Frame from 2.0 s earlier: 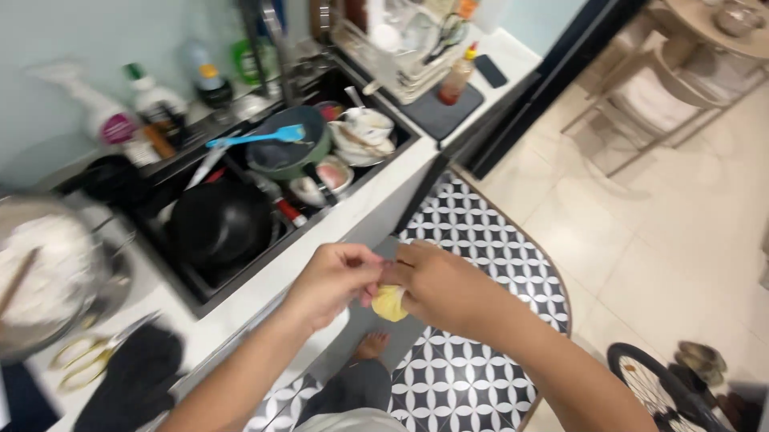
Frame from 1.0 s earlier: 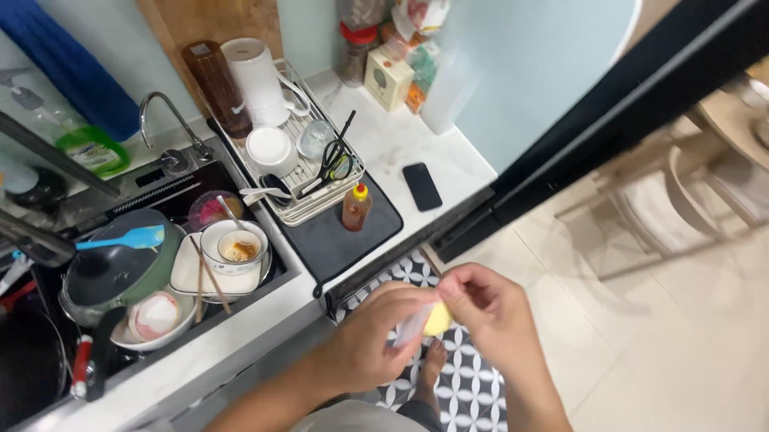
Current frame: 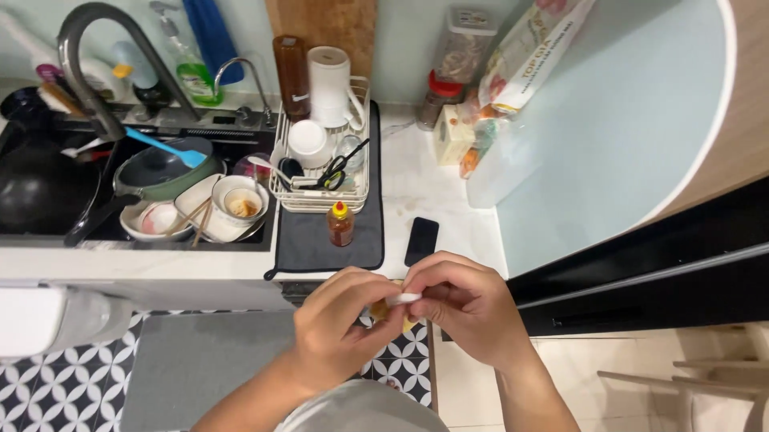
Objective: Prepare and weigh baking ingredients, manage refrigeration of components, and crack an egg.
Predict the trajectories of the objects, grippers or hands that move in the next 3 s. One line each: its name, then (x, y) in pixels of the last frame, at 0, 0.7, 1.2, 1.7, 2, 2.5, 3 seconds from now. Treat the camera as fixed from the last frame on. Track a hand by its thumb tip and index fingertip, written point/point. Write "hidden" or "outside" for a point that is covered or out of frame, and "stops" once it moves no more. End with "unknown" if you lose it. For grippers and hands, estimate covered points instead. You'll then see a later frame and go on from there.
small piping bag with yellow filling: (399, 310) (450, 323) (480, 330) (531, 372) (546, 356) (573, 329) outside
black refrigerator door: (661, 300) (661, 300) (661, 300) (661, 300) (661, 300) outside outside
left hand: (408, 306)/(396, 285) (390, 322)/(392, 297) (490, 373)/(503, 352) (542, 399)/(543, 378) (545, 371)/(549, 363) (571, 314)/(559, 315) outside
right hand: (415, 305)/(415, 292) (411, 313)/(414, 301) (510, 363)/(510, 359) (548, 380)/(556, 376) (562, 382)/(570, 378) (651, 379)/(638, 342) outside

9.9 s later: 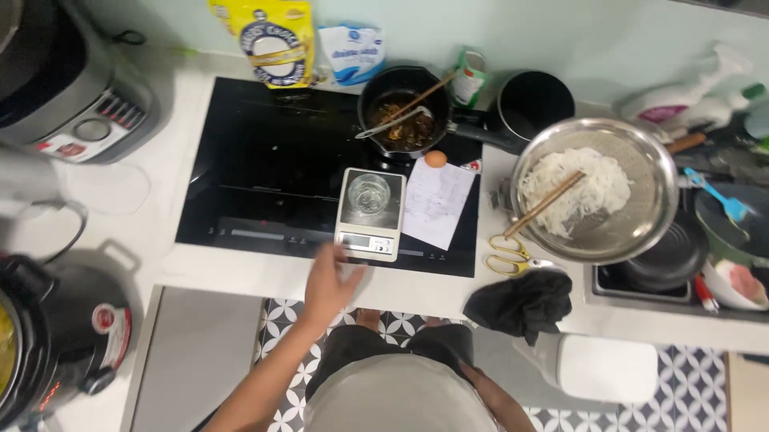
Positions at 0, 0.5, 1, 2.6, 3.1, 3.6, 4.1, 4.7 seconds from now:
small clear glass: (368, 196) (417, 270) (477, 287) (491, 264) stops
black cloth: (523, 304) (515, 326) (572, 323) (284, 165) (326, 165) (329, 167) (258, 226) hidden
digital kitchen scale: (370, 215) (370, 215) (370, 215) (370, 215) (370, 215) (374, 204) (372, 209) (391, 205)
left hand: (366, 270)/(344, 257) (428, 286)/(411, 248) (498, 302)/(485, 265) (289, 142)/(271, 117) (347, 165)/(356, 139) (330, 161)/(351, 151) (288, 232)/(286, 207) (456, 313)/(452, 302)
right hand: (462, 374)/(467, 378) (490, 346)/(505, 319) (569, 352)/(573, 334) unknown

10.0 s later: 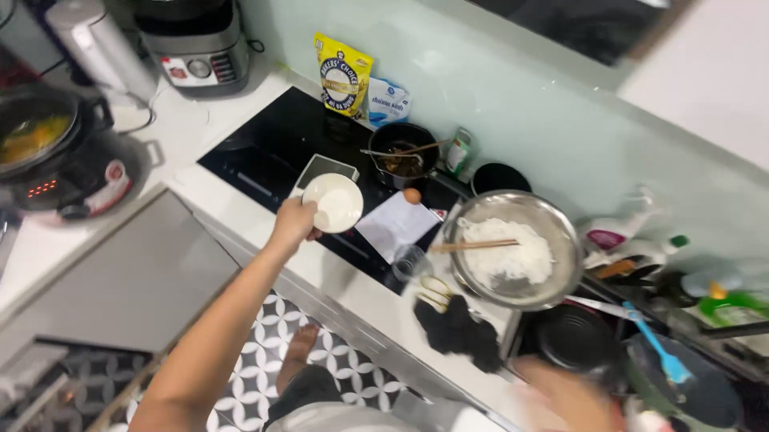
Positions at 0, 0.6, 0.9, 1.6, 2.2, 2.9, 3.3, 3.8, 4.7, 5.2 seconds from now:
small white bowl: (332, 203) (308, 135) (303, 123) (312, 136) (319, 144) (314, 141) (311, 143) (311, 145) (311, 137) (311, 137)
brown egg: (412, 196) (412, 196) (412, 196) (388, 184) (335, 250) (327, 251) (331, 240) stops
left hand: (316, 202)/(322, 212) (296, 146)/(292, 147) (293, 135)/(290, 138) (302, 145)/(297, 147) (305, 151)/(300, 152) (300, 149)/(296, 151) (297, 151)/(294, 152) (297, 153)/(295, 153) (315, 215)/(318, 192) (314, 219)/(321, 194)
right hand: (479, 382)/(480, 369) (315, 206)/(317, 189) (319, 200)/(319, 189) (380, 182)/(390, 183) (318, 244)/(326, 248) (310, 247)/(318, 250) (316, 235)/(325, 237) (316, 231)/(325, 232) (318, 236)/(326, 236) (325, 244)/(326, 241)

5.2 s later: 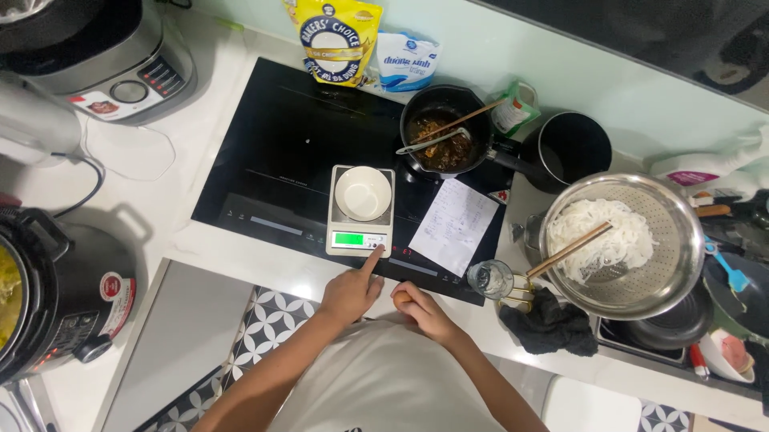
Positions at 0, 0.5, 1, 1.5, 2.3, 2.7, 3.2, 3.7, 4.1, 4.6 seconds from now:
brown egg: (402, 299) (409, 298) (406, 300) (403, 302) (489, 350) (556, 376) outside outside outside outside
left hand: (379, 283)/(379, 245) (387, 286)/(377, 245) (403, 336)/(420, 302) (403, 311)/(406, 287) (490, 332)/(500, 343) (568, 374)/(570, 378) outside outside outside outside
right hand: (398, 308)/(397, 300) (401, 303)/(404, 293) (404, 313)/(407, 299) (434, 322)/(426, 323) outside outside outside outside outside outside

